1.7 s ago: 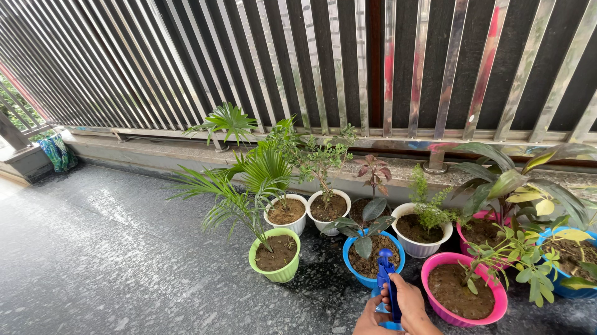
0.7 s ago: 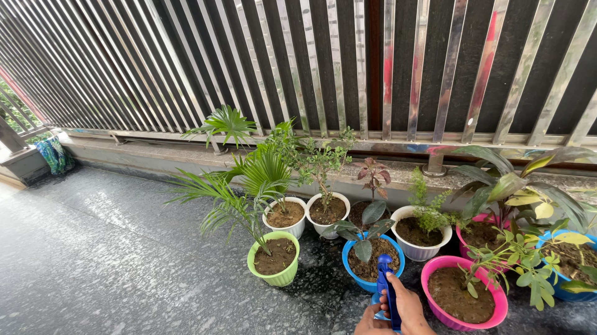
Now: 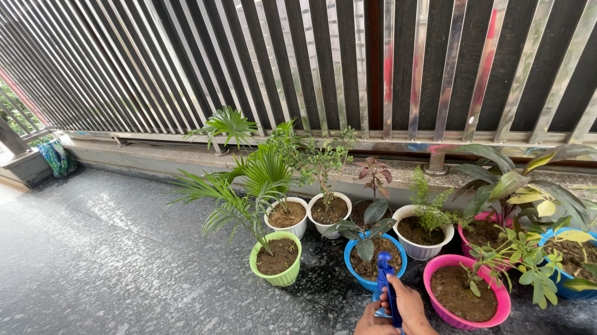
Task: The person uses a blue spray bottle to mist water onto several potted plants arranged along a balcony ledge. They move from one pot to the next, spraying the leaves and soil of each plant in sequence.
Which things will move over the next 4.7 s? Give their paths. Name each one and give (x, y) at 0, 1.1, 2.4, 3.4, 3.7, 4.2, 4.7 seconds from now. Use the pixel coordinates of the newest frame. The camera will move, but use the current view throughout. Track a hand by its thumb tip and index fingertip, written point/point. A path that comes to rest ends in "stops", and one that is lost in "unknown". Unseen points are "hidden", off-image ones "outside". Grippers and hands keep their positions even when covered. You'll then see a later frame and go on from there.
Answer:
blue spray bottle: (387, 298) (386, 298) (388, 307) (398, 324) stops
left hand: (394, 327)/(381, 302) (394, 325)/(383, 307) (396, 333)/(381, 308) (402, 331)/(384, 308) outside/(390, 313) stops
right hand: (391, 277)/(385, 292) (389, 280)/(384, 294) (390, 280)/(385, 296) (397, 284)/(391, 297) stops

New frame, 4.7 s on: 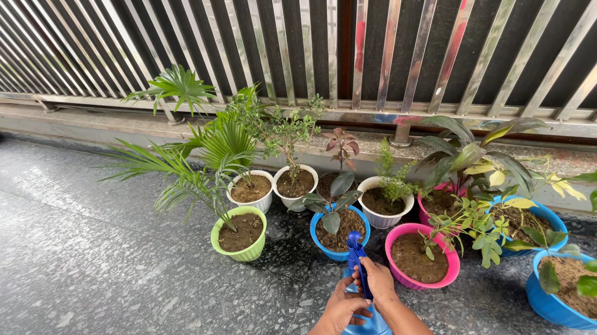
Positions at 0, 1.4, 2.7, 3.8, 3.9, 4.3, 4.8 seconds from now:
blue spray bottle: (361, 290) (361, 287) (359, 286) (342, 291) (333, 297) (305, 298) (282, 288)
left hand: (367, 302)/(352, 280) (367, 302)/(351, 280) (366, 300)/(352, 279) (336, 283)/(337, 274) (317, 270)/(327, 280) (283, 264)/(300, 278) (270, 243)/(278, 252)
right hand: (362, 256)/(356, 267) (364, 254)/(358, 266) (361, 254)/(357, 266) (336, 245)/(333, 262) (324, 251)/(324, 271) (295, 265)/(304, 282) (293, 297)/(289, 271)

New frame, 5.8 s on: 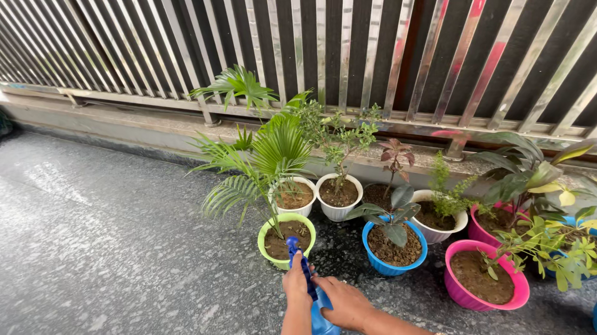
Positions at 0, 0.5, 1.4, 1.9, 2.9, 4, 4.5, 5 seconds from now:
right hand: (325, 312)/(316, 278) (327, 317)/(313, 283) (328, 322)/(313, 283) (327, 323)/(312, 283) (328, 323)/(314, 280) (332, 325)/(318, 281) stops

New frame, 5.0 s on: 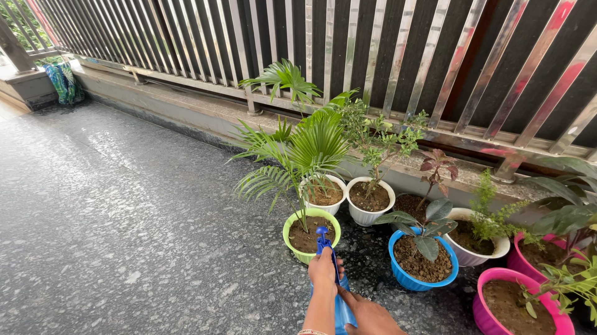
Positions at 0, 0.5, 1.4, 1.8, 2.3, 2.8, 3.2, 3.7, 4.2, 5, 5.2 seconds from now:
blue spray bottle: (338, 288) (338, 290) (343, 294) (346, 297) (372, 274) (373, 250) (377, 241) stops
left hand: (328, 247)/(333, 255) (328, 245)/(333, 257) (331, 248)/(337, 256) (334, 244)/(339, 250) (366, 225)/(372, 237) (369, 210)/(373, 222) (376, 207)/(379, 217) (374, 206)/(377, 216) (372, 206)/(374, 218) stops
right hand: (352, 331)/(342, 283) (354, 331)/(342, 284) outside/(345, 285) outside/(349, 285) (384, 303)/(370, 264) (381, 275)/(374, 239) (382, 268)/(380, 231) (378, 264)/(378, 231) (375, 265)/(375, 233) stops

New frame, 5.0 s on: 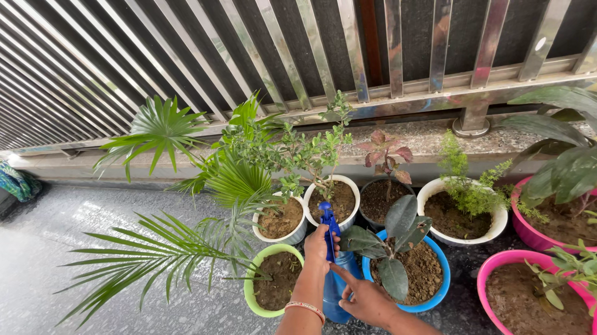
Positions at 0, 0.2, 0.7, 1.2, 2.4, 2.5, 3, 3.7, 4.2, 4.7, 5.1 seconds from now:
blue spray bottle: (337, 267) (339, 264) (340, 267) (330, 260) (324, 259) (323, 258) (325, 259) (326, 261) (327, 262) (335, 264) (345, 274)
left hand: (326, 225)/(334, 233) (329, 220)/(336, 234) (328, 223)/(333, 231) (303, 219)/(313, 223) (298, 218)/(310, 224) (298, 219)/(311, 225) (301, 223)/(311, 227) (302, 224)/(311, 228) (303, 224)/(312, 229) (319, 222)/(330, 229) (343, 233)/(350, 243)
right hand: (343, 304)/(334, 262) (344, 306)/(335, 263) (344, 304)/(339, 262) (335, 283)/(322, 247) (334, 288)/(318, 245) (336, 290)/(321, 247) (342, 292)/(322, 248) (343, 295)/(323, 250) (341, 294)/(323, 250) (345, 304)/(332, 258) (355, 319)/(340, 274)

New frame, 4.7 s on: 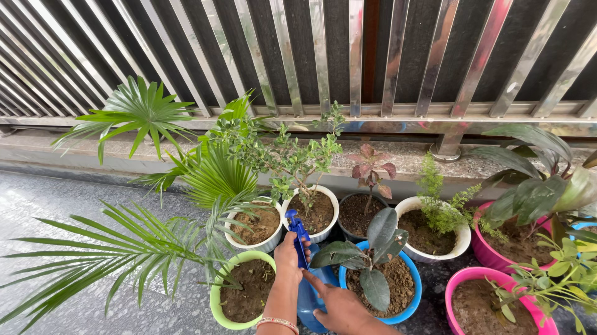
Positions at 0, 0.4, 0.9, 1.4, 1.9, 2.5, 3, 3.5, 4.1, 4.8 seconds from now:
blue spray bottle: (309, 274) (318, 285) (329, 314) outside outside outside outside outside outside outside
left hand: (294, 231)/(303, 239) (318, 242)/(324, 254) (322, 289)/(326, 314) (354, 323)/outside (370, 329)/outside (369, 318)/outside (390, 317)/outside outside outside outside
right hand: (318, 316)/(306, 267) (326, 331)/(312, 285) outside/(312, 326) outside outside outside outside outside outside outside

